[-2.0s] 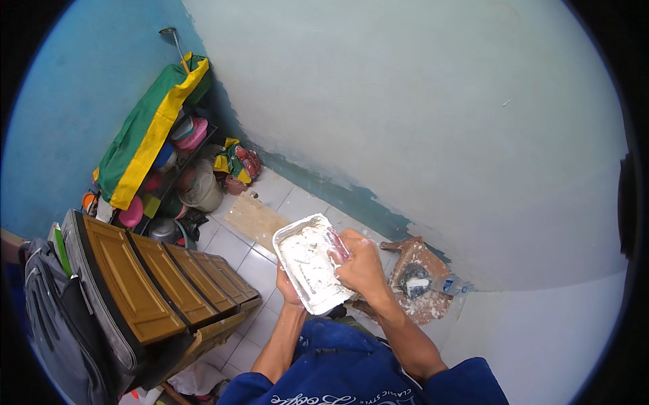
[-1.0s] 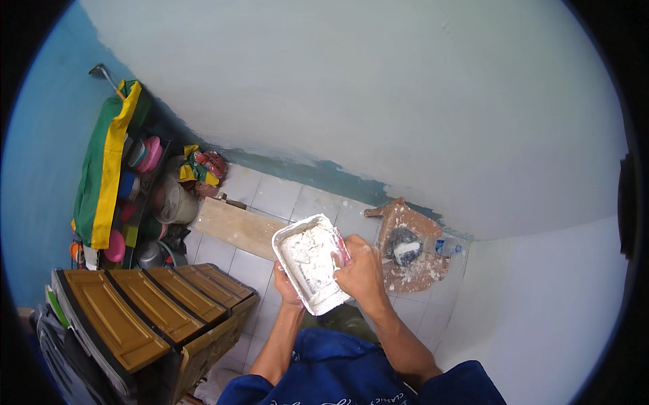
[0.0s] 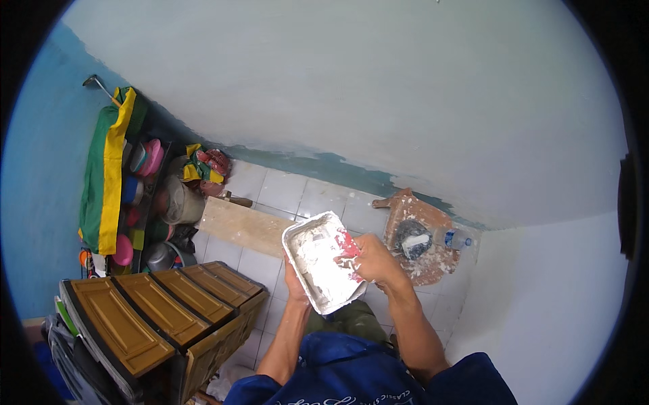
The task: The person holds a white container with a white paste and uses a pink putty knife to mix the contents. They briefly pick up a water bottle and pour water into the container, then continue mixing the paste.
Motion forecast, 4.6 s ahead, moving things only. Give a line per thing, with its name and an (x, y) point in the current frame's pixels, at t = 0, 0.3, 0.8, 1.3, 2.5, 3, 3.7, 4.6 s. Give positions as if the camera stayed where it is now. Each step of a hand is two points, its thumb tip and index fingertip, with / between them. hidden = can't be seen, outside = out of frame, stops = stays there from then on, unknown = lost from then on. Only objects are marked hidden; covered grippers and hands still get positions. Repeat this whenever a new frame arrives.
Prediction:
white rectangular container: (323, 262) (313, 260) (312, 264) (323, 267) (347, 256) (343, 258) (328, 256) hidden
pink putty knife: (336, 261) (330, 254) (318, 260) (341, 269) (373, 272) (361, 270) (340, 263) (408, 264)
left hand: (284, 249)/(311, 232) (278, 246)/(303, 230) (272, 251)/(299, 236) (290, 248)/(318, 238) (318, 238)/(341, 229) (313, 239)/(339, 231) (297, 234)/(327, 230) unknown
right hand: (339, 260)/(335, 257) (333, 255)/(336, 252) (318, 262)/(323, 259) (343, 266)/(341, 263) (375, 266)/(378, 268) (365, 268)/(368, 266) (339, 259)/(341, 261) (412, 265)/(411, 264)

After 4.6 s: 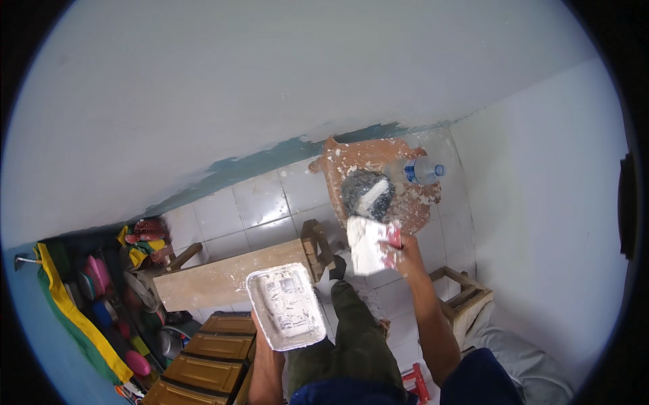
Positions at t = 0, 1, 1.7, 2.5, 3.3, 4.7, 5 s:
white rectangular container: hidden hidden hidden (354, 246) (349, 212) (332, 216) (332, 218)
pink putty knife: (373, 246) (359, 181) (382, 201) (383, 217) (381, 192) (377, 182) (370, 203)
right hand: (378, 245)/(377, 243) (367, 184)/(366, 177) (389, 208)/(391, 203) (384, 226)/(383, 224) (384, 202)/(383, 198) (385, 190)/(384, 179) (373, 209)/(374, 194)

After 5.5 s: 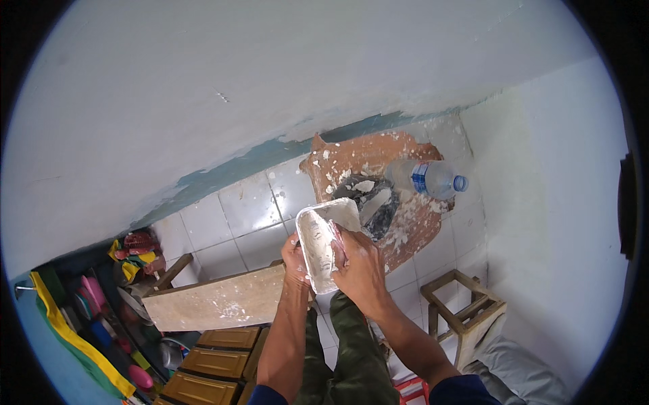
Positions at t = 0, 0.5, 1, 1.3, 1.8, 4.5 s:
white rectangular container: (329, 243) (324, 247) (319, 247) (318, 247) (318, 250) (313, 255)
pink putty knife: (331, 235) (323, 243) (331, 244) (326, 244) (308, 264) (385, 218)
left hand: (292, 234)/(312, 225) (284, 237)/(306, 226) (285, 238)/(306, 226) (285, 239)/(306, 225) (278, 244)/(303, 236) (281, 245)/(300, 236)
right hand: (334, 255)/(332, 225) (333, 254)/(334, 241) (334, 256)/(336, 248) (331, 254)/(331, 244) (317, 271)/(320, 264) (395, 227)/(393, 221)

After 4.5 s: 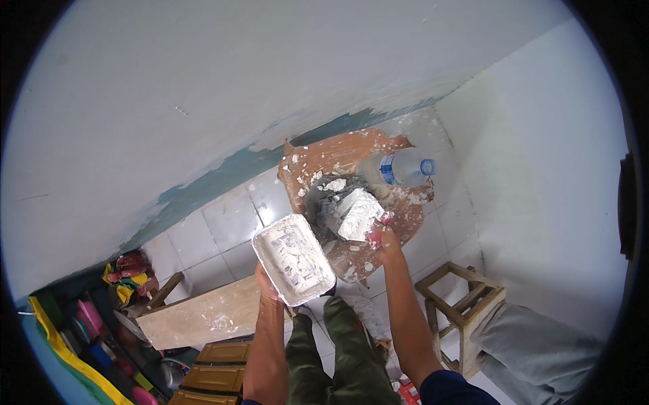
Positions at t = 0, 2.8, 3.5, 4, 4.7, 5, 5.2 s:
white rectangular container: (293, 259) (271, 268) (261, 278) (258, 280) (261, 280) (263, 279) (266, 278)
pink putty knife: (364, 217) (293, 255) (284, 265) (280, 267) (282, 267) (284, 266) (288, 265)
clear plastic water bottle: (394, 168) (338, 327) (297, 353) (294, 355) (292, 358) (294, 359) (299, 358)
left hand: (259, 252)/(278, 241) (232, 268)/(252, 244) (223, 278)/(245, 256) (222, 280)/(241, 257) (224, 281)/(245, 259) (227, 278)/(246, 257) (229, 276)/(250, 255)
right hand: (375, 225)/(373, 219) (348, 351)/(344, 286) (302, 365)/(301, 307) (301, 367)/(303, 310) (300, 369)/(301, 312) (302, 371)/(303, 313) (306, 369)/(307, 312)

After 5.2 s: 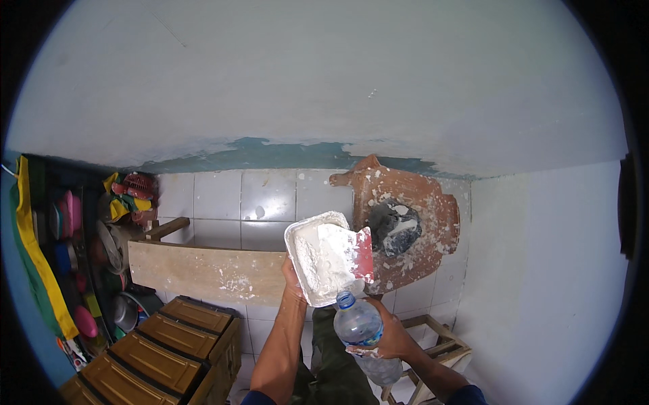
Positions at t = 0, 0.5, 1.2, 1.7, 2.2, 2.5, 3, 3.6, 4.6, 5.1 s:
white rectangular container: (323, 259) (328, 259) hidden hidden hidden (258, 309) (153, 379) (128, 395) (128, 399) outside
pink putty knife: (350, 255) (354, 255) hidden hidden hidden (280, 310) (122, 401) outside hidden hidden
clear plastic water bottle: (363, 333) (400, 327) (454, 227) (447, 227) (453, 230) stops
right hand: (348, 350)/(364, 298) (382, 344)/(419, 304) (450, 220)/(480, 227) (435, 228)/(470, 235) (395, 275)/(403, 258) (286, 324)/(296, 293) outside/(124, 397) outside unknown

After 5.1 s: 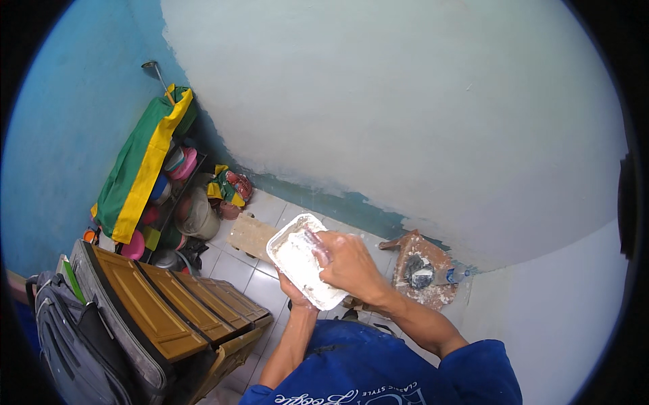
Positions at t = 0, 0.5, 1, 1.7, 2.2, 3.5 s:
white rectangular container: (307, 261) (315, 261) (324, 264) stops
pink putty knife: (313, 249) (330, 246) (338, 248) (334, 250) (320, 254) (331, 250)
left hand: (276, 261)/(296, 237) (288, 260)/(306, 238) (295, 261)/(315, 242) (293, 257)/(312, 236) (294, 258)/(314, 240) (298, 258)/(318, 237)
right hand: (321, 255)/(316, 242) (339, 254)/(333, 238) (346, 256)/(342, 240) (336, 259)/(337, 249) (325, 265)/(326, 257) (342, 260)/(339, 249)

